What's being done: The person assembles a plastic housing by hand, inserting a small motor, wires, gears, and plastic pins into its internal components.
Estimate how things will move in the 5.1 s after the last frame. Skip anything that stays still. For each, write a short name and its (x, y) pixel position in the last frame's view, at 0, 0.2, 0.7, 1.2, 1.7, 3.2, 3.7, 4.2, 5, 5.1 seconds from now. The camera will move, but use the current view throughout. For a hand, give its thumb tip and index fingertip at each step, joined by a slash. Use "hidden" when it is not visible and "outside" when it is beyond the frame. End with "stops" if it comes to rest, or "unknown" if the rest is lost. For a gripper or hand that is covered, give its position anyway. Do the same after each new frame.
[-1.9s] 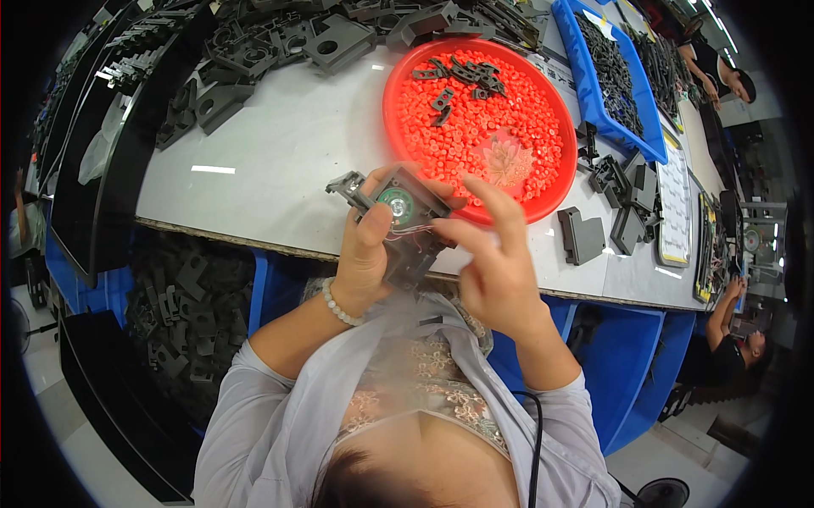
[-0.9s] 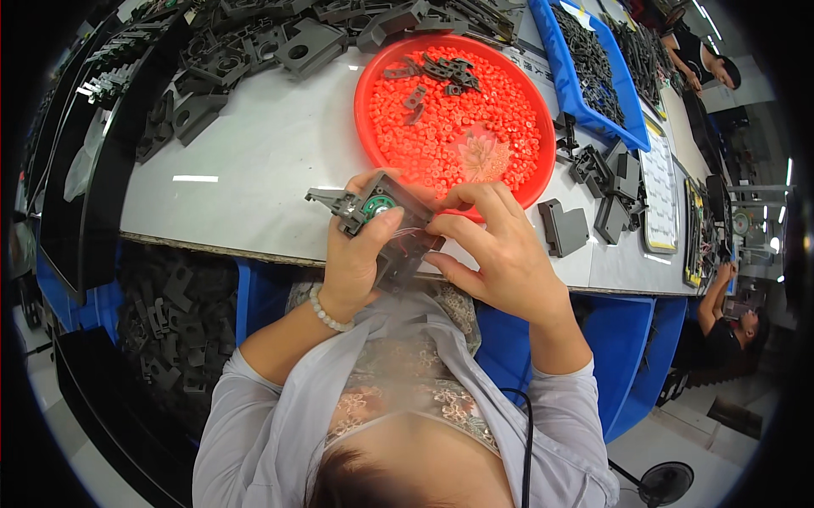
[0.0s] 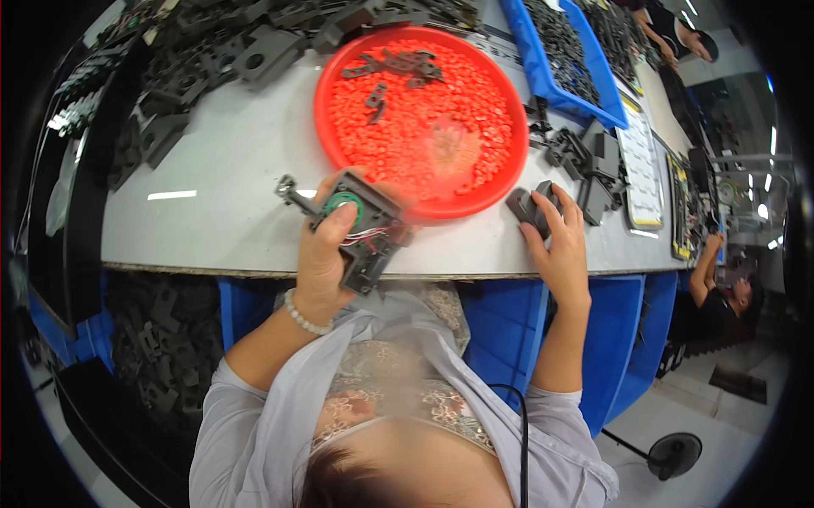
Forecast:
gray housing with green motor board and protruding arm: (361, 231) (358, 231) (353, 234) (341, 231) (339, 231) (320, 232) (319, 232) (314, 234) (294, 240) (298, 243)
gray plastic housing cover: (533, 210) (526, 210) (542, 208) (371, 244) (362, 248) (350, 233) (348, 233) (342, 234) (314, 237) (320, 240)
left hand: (343, 204)/(362, 170) (320, 210)/(360, 172) (268, 244)/(354, 167) (270, 257)/(352, 176) (299, 269)/(360, 181) (231, 221)/(329, 176) (221, 224)/(330, 181) (234, 230)/(317, 174) (234, 233)/(295, 160) (234, 236)/(291, 159)
right hand: (531, 227)/(541, 199) (546, 231)/(531, 201) (535, 213)/(552, 182) (394, 272)/(385, 202) (384, 274)/(374, 205) (344, 305)/(382, 196) (344, 309)/(376, 196) (344, 303)/(373, 203) (343, 293)/(354, 203) (343, 287)/(342, 208)

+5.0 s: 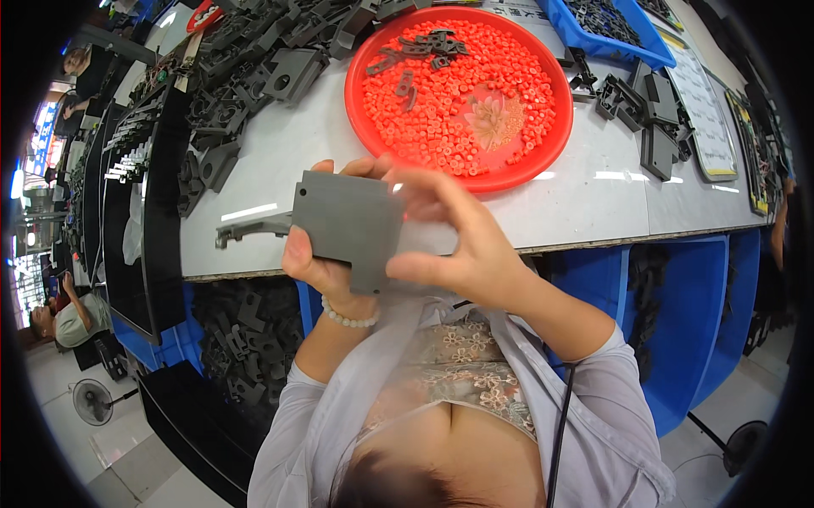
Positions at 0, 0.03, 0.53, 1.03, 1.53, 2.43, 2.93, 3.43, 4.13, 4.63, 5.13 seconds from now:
gray housing with green motor board and protruding arm: (341, 231) (344, 233) (345, 215) (332, 202) (314, 215) (313, 213) (190, 230) (113, 205) (145, 169) (104, 184) hidden
gray plastic housing cover: (348, 225) (351, 226) (349, 215) (339, 201) (327, 212) (342, 200) (208, 217) (115, 204) (148, 170) hidden hidden
gray housing shell with round hole: hidden hidden hidden hidden hidden hidden hidden hidden hidden (207, 136) (222, 121)
left hand: (282, 232)/(331, 159) (282, 235)/(327, 159) (293, 221)/(342, 156) (275, 208)/(335, 155) (274, 213)/(333, 164) (300, 198)/(350, 155) (186, 225)/(221, 176) (115, 198)/(109, 201) (148, 178)/(133, 162) (135, 197)/(122, 170) (234, 130)/(221, 121)
right hand: (387, 276)/(395, 188) (386, 269)/(387, 195) (365, 255)/(376, 184) (345, 244)/(361, 155) (354, 252)/(353, 196) (389, 204)/(389, 196) (343, 212)/(323, 177) (371, 265)/(358, 251) (372, 255)/(360, 250) (412, 206)/(395, 196) (563, 110)/(560, 92)

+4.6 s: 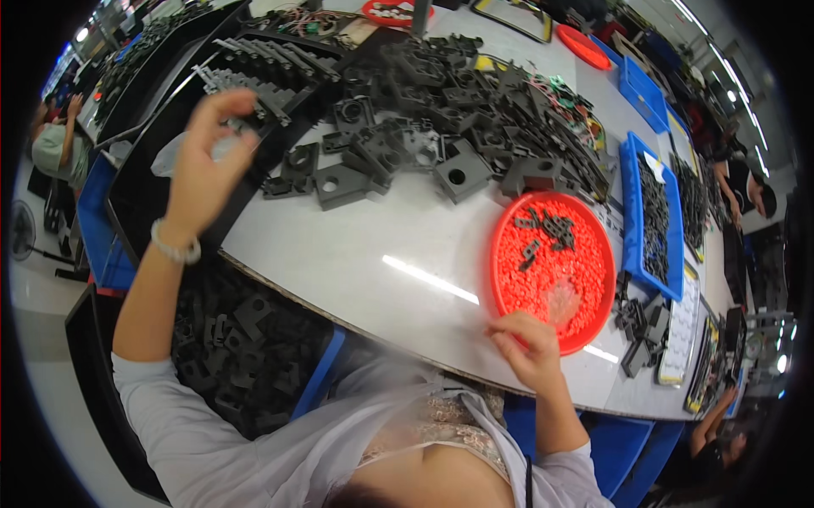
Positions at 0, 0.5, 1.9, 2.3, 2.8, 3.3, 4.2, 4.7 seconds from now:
gray housing shell with round hole: (366, 163) (362, 145) (419, 291) (408, 294) (409, 304) (415, 295) (432, 287) (479, 297)
long gray plastic piece with wired circuit board: hidden hidden (581, 152) (614, 125) (643, 84) (678, 98) (657, 124) (676, 229)
left hand: (245, 142)/(251, 99) (365, 161)/(362, 144) (410, 303)/(404, 274) (392, 279)/(391, 253) (409, 293)/(409, 264) (420, 283)/(409, 250) (444, 296)/(436, 243) (497, 323)/(499, 228)
right hand: (494, 339)/(488, 327) (601, 317)/(605, 304) (587, 164)/(584, 142) (624, 133)/(616, 125) (655, 87)/(658, 83) (680, 99)/(682, 92) (668, 139)/(668, 132) (686, 260)/(679, 238)

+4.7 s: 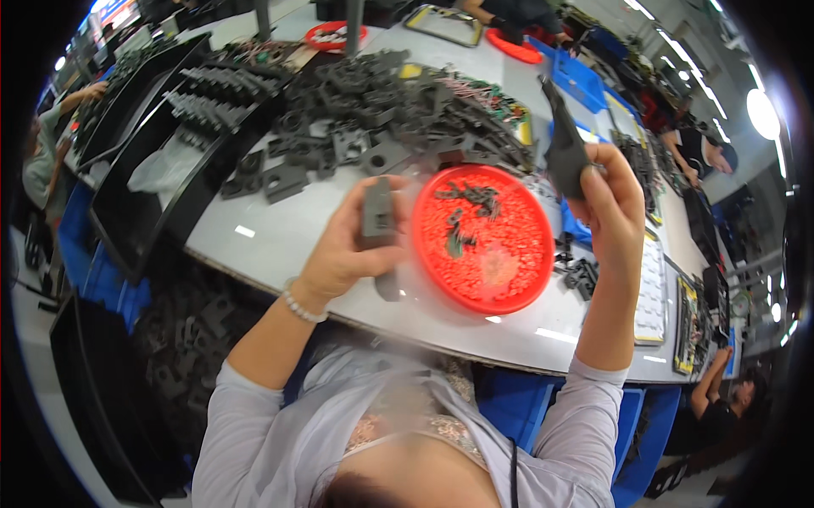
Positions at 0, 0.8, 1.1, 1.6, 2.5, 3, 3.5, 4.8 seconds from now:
gray housing shell with round hole: (379, 232) (415, 300) (413, 303) (420, 314) (374, 284) (362, 281) stops
long gray plastic piece with wired circuit board: (565, 146) (405, 292) (411, 286) (408, 316) (351, 239) (334, 251) (327, 243) (332, 237)
small gray plastic lever: hidden hidden hidden hidden (497, 205) (486, 268) stops
left hand: (401, 256)/(399, 183) (429, 348)/(444, 295) (430, 345)/(442, 303) (427, 339)/(425, 289) (387, 283)/(391, 235) (373, 277)/(370, 243) (369, 270)/(366, 237) (367, 263)/(370, 237)
right hand: (584, 170)/(574, 156) (442, 314)/(440, 291) (437, 302)/(435, 279) (434, 341)/(441, 319) (500, 214)/(500, 202) (507, 277)/(502, 268) (494, 243)/(497, 239) (507, 266)/(504, 257)

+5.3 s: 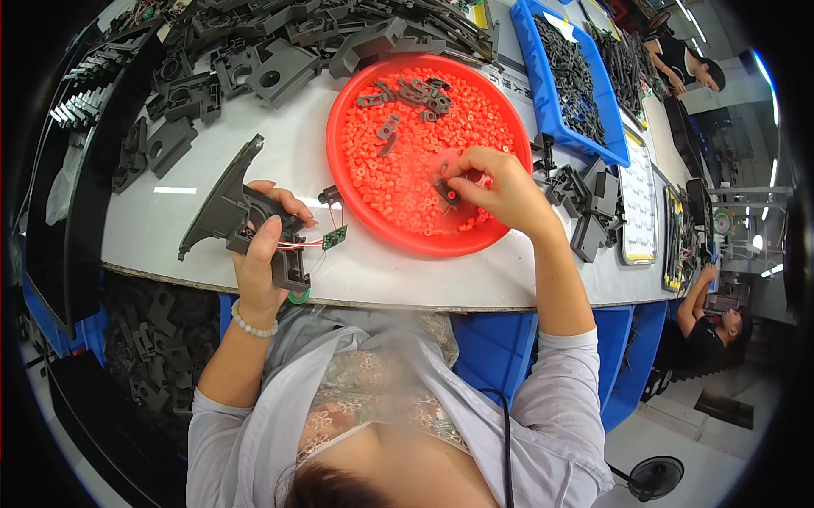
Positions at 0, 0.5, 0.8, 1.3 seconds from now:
right hand: (458, 179)/(455, 173) (458, 189)/(454, 176) (452, 205)/(446, 183) (447, 190)/(451, 172)

